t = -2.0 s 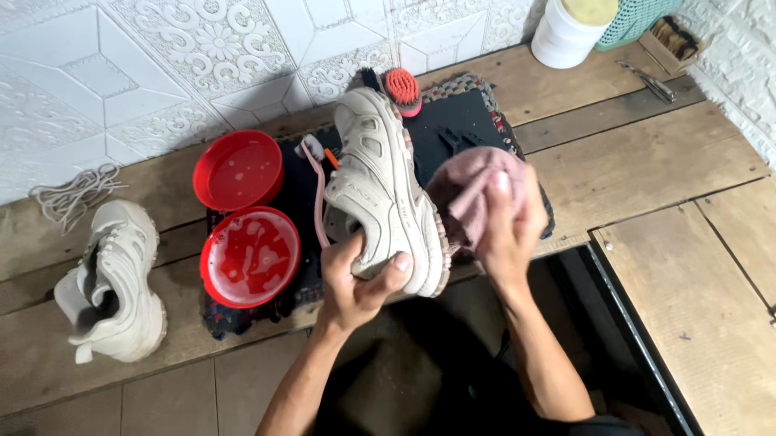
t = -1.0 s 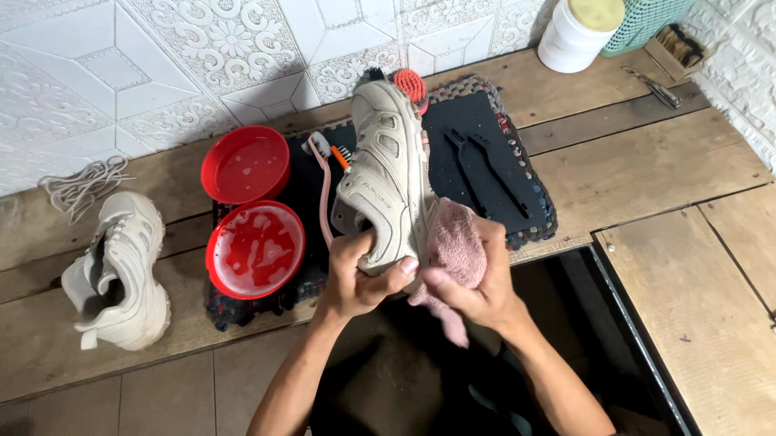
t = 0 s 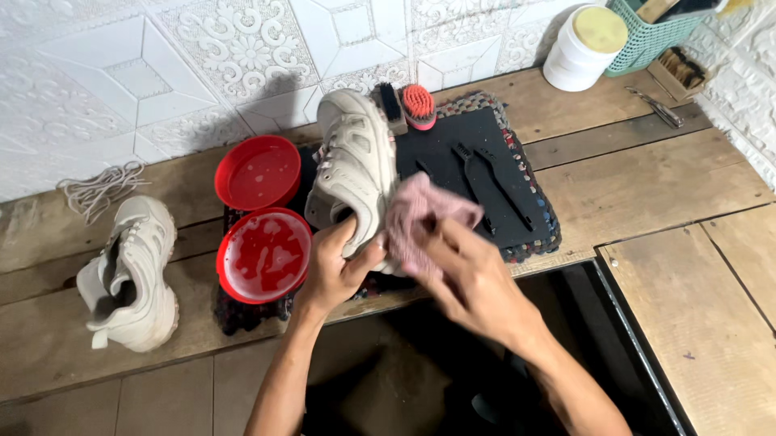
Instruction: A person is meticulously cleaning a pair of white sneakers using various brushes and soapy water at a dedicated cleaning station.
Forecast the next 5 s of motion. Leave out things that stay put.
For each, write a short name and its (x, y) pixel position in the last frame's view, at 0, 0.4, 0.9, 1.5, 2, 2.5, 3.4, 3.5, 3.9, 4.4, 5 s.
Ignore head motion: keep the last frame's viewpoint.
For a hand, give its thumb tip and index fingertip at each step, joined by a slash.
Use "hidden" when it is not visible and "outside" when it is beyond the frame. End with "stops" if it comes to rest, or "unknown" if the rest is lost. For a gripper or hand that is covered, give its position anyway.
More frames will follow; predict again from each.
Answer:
slim black brush: (504, 190) (504, 190) (504, 190) (504, 190) (504, 190) (504, 190) (504, 190) (504, 190) (459, 163) (231, 184) (206, 265)
left hand: (387, 236)/(375, 237) (386, 239)/(371, 245) (379, 225)/(367, 233) (401, 264)/(384, 273) (369, 218)/(362, 230) (354, 205)/(379, 219) (388, 277)/(391, 279) (376, 274)/(376, 286) (349, 285)/(360, 305) (331, 343)/(368, 349) (356, 363)/(363, 374)
right hand: (406, 269)/(407, 239) (471, 219)/(455, 214) (497, 257)/(476, 221) (446, 171)/(458, 139) (606, 153)/(642, 119) (431, 281)/(437, 209) (483, 214)/(478, 192) (501, 188)/(510, 174) (484, 162)/(492, 160) (275, 161)/(278, 152) (286, 219)/(280, 208)

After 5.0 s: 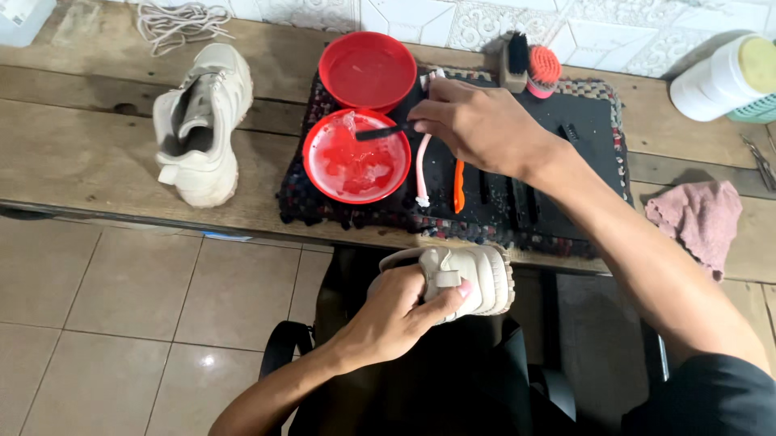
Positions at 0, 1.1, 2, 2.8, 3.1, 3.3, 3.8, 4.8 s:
slim black brush: (405, 126) (640, 253) (626, 251) (616, 233) (585, 101) (487, 76) (405, 59) (607, 135)
left hand: (465, 288)/(450, 303) (497, 287)/(471, 295) (468, 253)/(446, 280) (456, 230)/(442, 259) (464, 279)/(456, 267) (468, 282)/(464, 268) (454, 256)/(463, 229) (478, 208)/(485, 195)
right hand: (420, 124)/(414, 111) (524, 244)/(558, 239) (518, 244)/(556, 252) (547, 209)/(575, 225) (559, 122)/(572, 91) (495, 90)/(488, 72) (417, 70)/(406, 62) (541, 168)/(560, 140)

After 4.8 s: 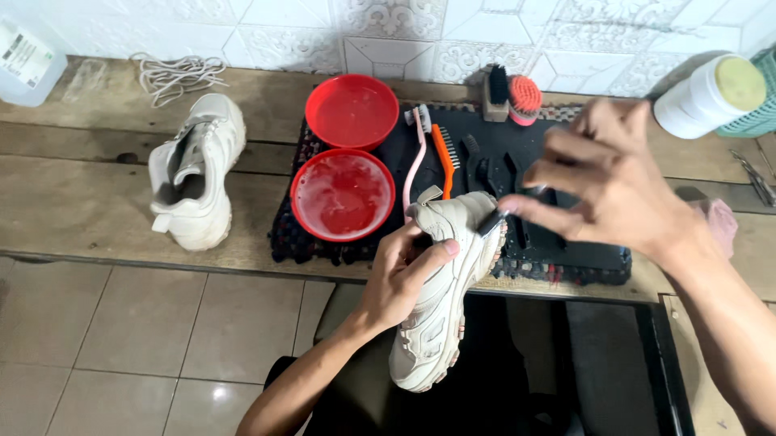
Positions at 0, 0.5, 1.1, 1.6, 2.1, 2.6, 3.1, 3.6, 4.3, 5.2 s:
slim black brush: (533, 196) (541, 236) (564, 209) (555, 219) (542, 222) (554, 209) (548, 199) (484, 116) (377, 123) (427, 145)
left hand: (453, 246)/(461, 231) (475, 241)/(470, 245) (481, 229)/(474, 231) (466, 209)/(463, 208) (454, 206)/(452, 201) (457, 216)/(457, 210) (449, 219)/(448, 214) (447, 230)/(444, 228) (455, 251)/(453, 247) (476, 272)/(474, 269)
right hand: (513, 204)/(532, 175) (518, 262)/(537, 224) (525, 240)/(564, 225) (517, 242)/(552, 232) (514, 239)/(547, 229) (519, 227)/(553, 222) (521, 216)/(552, 216) (475, 129)/(495, 110) (393, 126)/(381, 121) (449, 152)/(428, 146)

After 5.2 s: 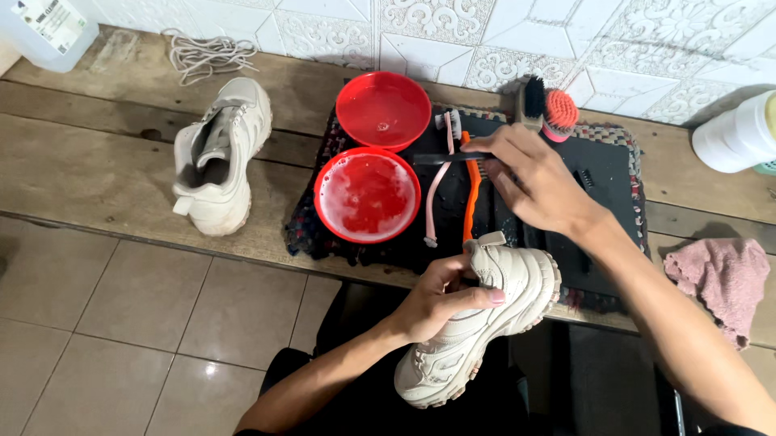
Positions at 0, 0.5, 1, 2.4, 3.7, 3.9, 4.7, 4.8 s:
slim black brush: (463, 156) (361, 172) (370, 139) (671, 286) (606, 265) (745, 190) (679, 230) (679, 230)
black brush with thick bristles: (560, 212) (560, 212) (560, 212) (560, 212) (560, 212) (560, 212) (537, 209) (543, 210)
left hand: (502, 294)/(500, 290) (494, 300)/(497, 289) (491, 295)/(494, 289) (496, 264)/(489, 258) (499, 234)/(491, 225) (478, 240)/(468, 228) (459, 245)/(451, 239) (461, 250)/(452, 243)
right hand: (486, 166)/(464, 157) (383, 169)/(345, 169) (387, 157)/(362, 132) (586, 236)/(609, 269) (537, 227)/(559, 245) (679, 185)/(654, 194) (526, 222)/(540, 221) (531, 212)/(545, 215)

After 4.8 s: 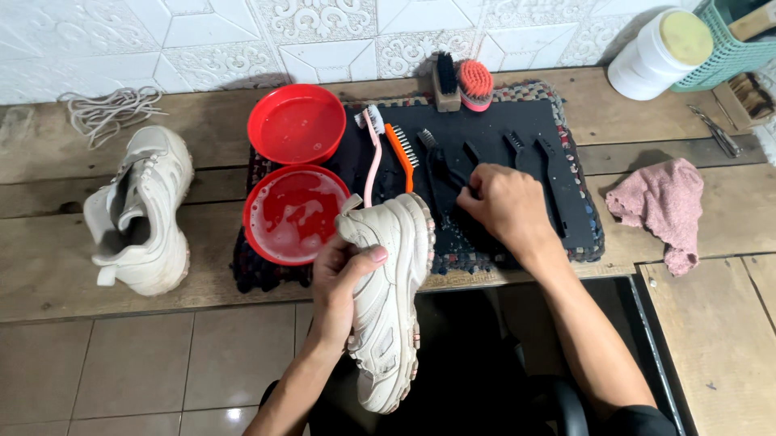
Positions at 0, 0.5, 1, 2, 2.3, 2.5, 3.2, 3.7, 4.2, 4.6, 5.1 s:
black brush with thick bristles: (466, 187) (329, 197) (388, 160) (515, 208) (513, 200) (506, 229) (472, 261) (470, 249) (471, 250) (504, 207) (540, 198)
left hand: (383, 250)/(377, 245) (418, 307)/(407, 299) (396, 272)/(391, 264) (418, 235)/(412, 232) (409, 227)/(406, 224) (414, 235)/(412, 226) (409, 232)/(407, 219) (389, 219)/(386, 214) (367, 212)/(362, 209) (387, 229)/(382, 215) (411, 283)/(392, 278)
right hand: (463, 189)/(477, 188) (349, 193)/(348, 185) (430, 153)/(432, 153) (467, 216)/(499, 234) (470, 194)/(504, 212) (471, 195)/(505, 214) (432, 274)/(460, 288) (446, 232)/(473, 250) (453, 231)/(475, 254) (487, 191)/(504, 213) (481, 197)/(508, 217)

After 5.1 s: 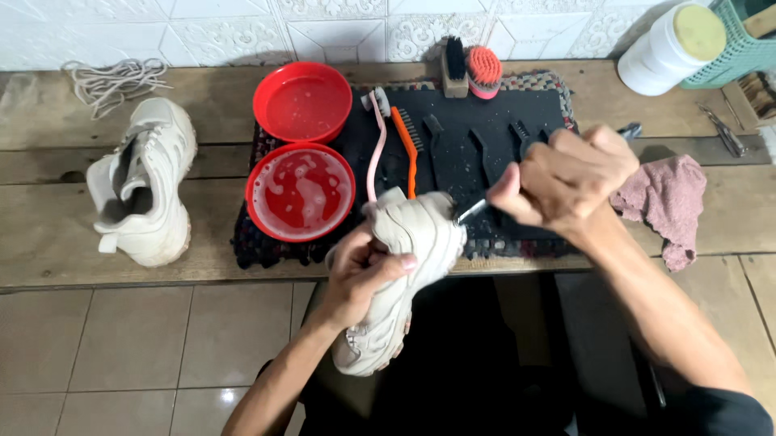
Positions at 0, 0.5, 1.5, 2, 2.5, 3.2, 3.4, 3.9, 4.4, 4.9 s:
black brush with thick bristles: (543, 174) (522, 224) (506, 236) (515, 234) (505, 219) (492, 222) (489, 225) (498, 214) (500, 195) (523, 125)
left hand: (412, 263)/(394, 258) (419, 302)/(404, 294) (415, 296)/(397, 294) (408, 285)/(396, 277) (399, 240)/(386, 233) (415, 232)/(401, 229) (423, 250)/(408, 244) (431, 310)/(407, 299) (411, 261)/(392, 260) (372, 226)/(359, 224)
right hand: (484, 180)/(511, 203) (478, 220)/(515, 236) (477, 228)/(516, 248) (495, 210)/(519, 244) (462, 228)/(495, 255) (457, 226)/(483, 245) (446, 233)/(480, 248) (463, 210)/(508, 226) (456, 196)/(499, 220) (503, 124)/(520, 151)

